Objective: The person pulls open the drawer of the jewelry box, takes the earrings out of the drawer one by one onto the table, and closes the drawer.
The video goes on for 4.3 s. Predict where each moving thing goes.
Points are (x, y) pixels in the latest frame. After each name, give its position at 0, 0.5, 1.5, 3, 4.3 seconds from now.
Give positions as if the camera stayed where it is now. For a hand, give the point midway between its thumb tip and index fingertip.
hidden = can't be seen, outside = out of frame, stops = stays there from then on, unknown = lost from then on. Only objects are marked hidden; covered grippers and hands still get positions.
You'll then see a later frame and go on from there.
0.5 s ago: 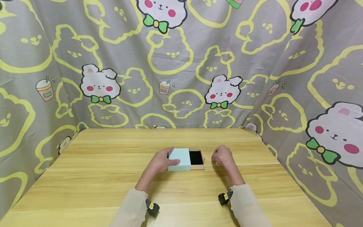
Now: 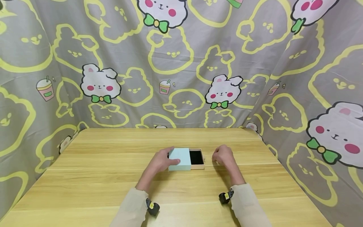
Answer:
right hand: (216, 160) (217, 159) (207, 150) (204, 156) (198, 156)

